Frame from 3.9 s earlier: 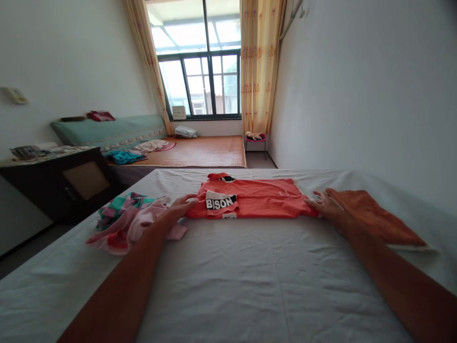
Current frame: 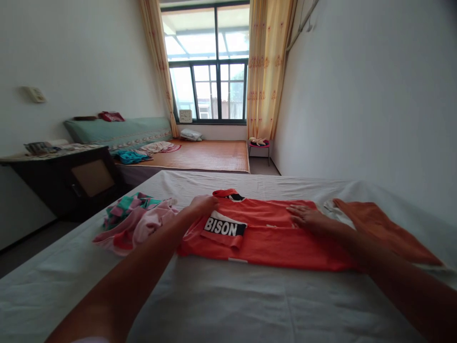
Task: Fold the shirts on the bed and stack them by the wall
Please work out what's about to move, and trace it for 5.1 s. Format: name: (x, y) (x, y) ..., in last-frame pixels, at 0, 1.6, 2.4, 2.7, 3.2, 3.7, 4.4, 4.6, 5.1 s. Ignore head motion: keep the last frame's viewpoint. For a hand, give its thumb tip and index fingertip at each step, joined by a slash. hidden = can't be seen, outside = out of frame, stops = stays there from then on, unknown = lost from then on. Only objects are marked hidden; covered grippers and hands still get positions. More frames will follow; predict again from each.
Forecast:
red-orange BISON T-shirt: (266, 232) (267, 237) (267, 238) (265, 242) (265, 243) (267, 241) (273, 236) (267, 236) (266, 236)
left hand: (220, 203)/(219, 204) (205, 200)/(206, 201) (202, 220)/(212, 222) (203, 242)/(216, 236) (213, 237)/(217, 237) (212, 224)/(212, 224) (236, 235)/(238, 217) (236, 235)/(241, 220) (236, 237)/(241, 221)
right hand: (294, 217)/(287, 212) (307, 217)/(297, 217) (260, 237)/(242, 231) (241, 220)/(236, 222) (243, 227)/(238, 226) (243, 221)/(244, 218) (238, 232)/(231, 223) (274, 225)/(272, 214) (326, 229)/(329, 222)

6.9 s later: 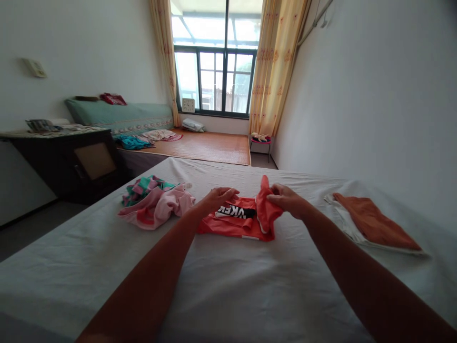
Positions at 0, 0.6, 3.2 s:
red-orange BISON T-shirt: (241, 216) (224, 211) (399, 175)
left hand: (236, 190)/(239, 195) (207, 204)/(214, 188) (230, 202)/(230, 198)
right hand: (264, 200)/(266, 198) (246, 185)/(242, 188) (398, 179)/(406, 175)

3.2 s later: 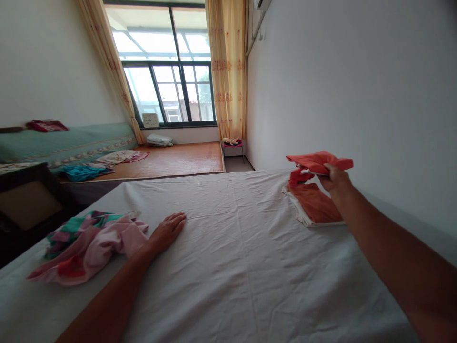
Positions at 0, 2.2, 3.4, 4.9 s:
red-orange BISON T-shirt: (318, 164) (322, 203) stops
pink T-shirt with red collar: (96, 249) (219, 224) (210, 248) (229, 248)
left hand: (185, 222)/(187, 217) (179, 224)/(184, 222) (166, 218)/(157, 228) (164, 220)/(168, 220)
right hand: (323, 166)/(327, 161) (263, 193)/(259, 188) (248, 204)/(253, 199) (250, 212)/(254, 215)

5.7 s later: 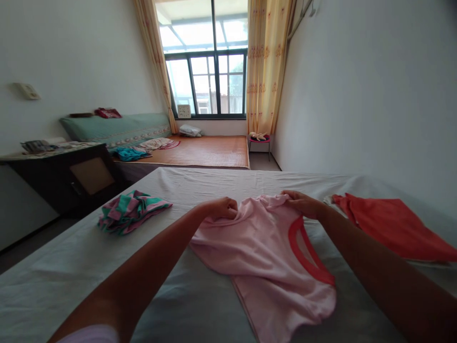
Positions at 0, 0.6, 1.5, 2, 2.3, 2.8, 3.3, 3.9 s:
pink T-shirt with red collar: (264, 257) (252, 238) (240, 242) (241, 211) (240, 213) (246, 215) (244, 215) (244, 221)
left hand: (234, 216)/(233, 215) (201, 187)/(201, 183) (161, 286)/(171, 281) (196, 201)/(196, 202) (195, 215)/(192, 213) (198, 218)/(200, 207) (198, 218)/(200, 209) (185, 236)/(189, 234)
right hand: (281, 204)/(280, 203) (288, 185)/(285, 176) (312, 278)/(304, 279) (283, 207)/(284, 208) (288, 222)/(283, 216) (294, 226)/(285, 223) (301, 232)/(292, 229) (303, 233)/(301, 234)

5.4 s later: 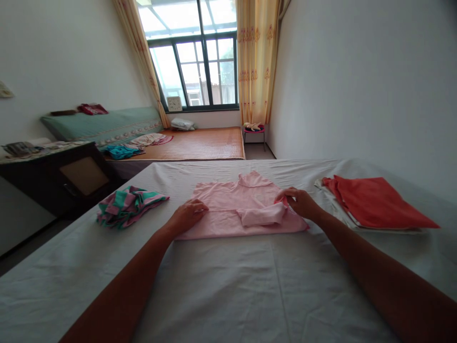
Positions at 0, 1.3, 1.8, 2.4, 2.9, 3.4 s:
pink T-shirt with red collar: (239, 208) (236, 206) (237, 210) (236, 208) (237, 215) (242, 217)
left hand: (205, 212)/(209, 212) (243, 234)/(249, 219) (195, 192)/(199, 190) (195, 182)/(198, 181) (190, 210)/(196, 211) (220, 211)/(226, 208)
right hand: (287, 200)/(277, 202) (268, 214)/(263, 202) (274, 185)/(272, 182) (262, 172)/(263, 173) (277, 213)/(273, 206) (279, 210)/(281, 212)

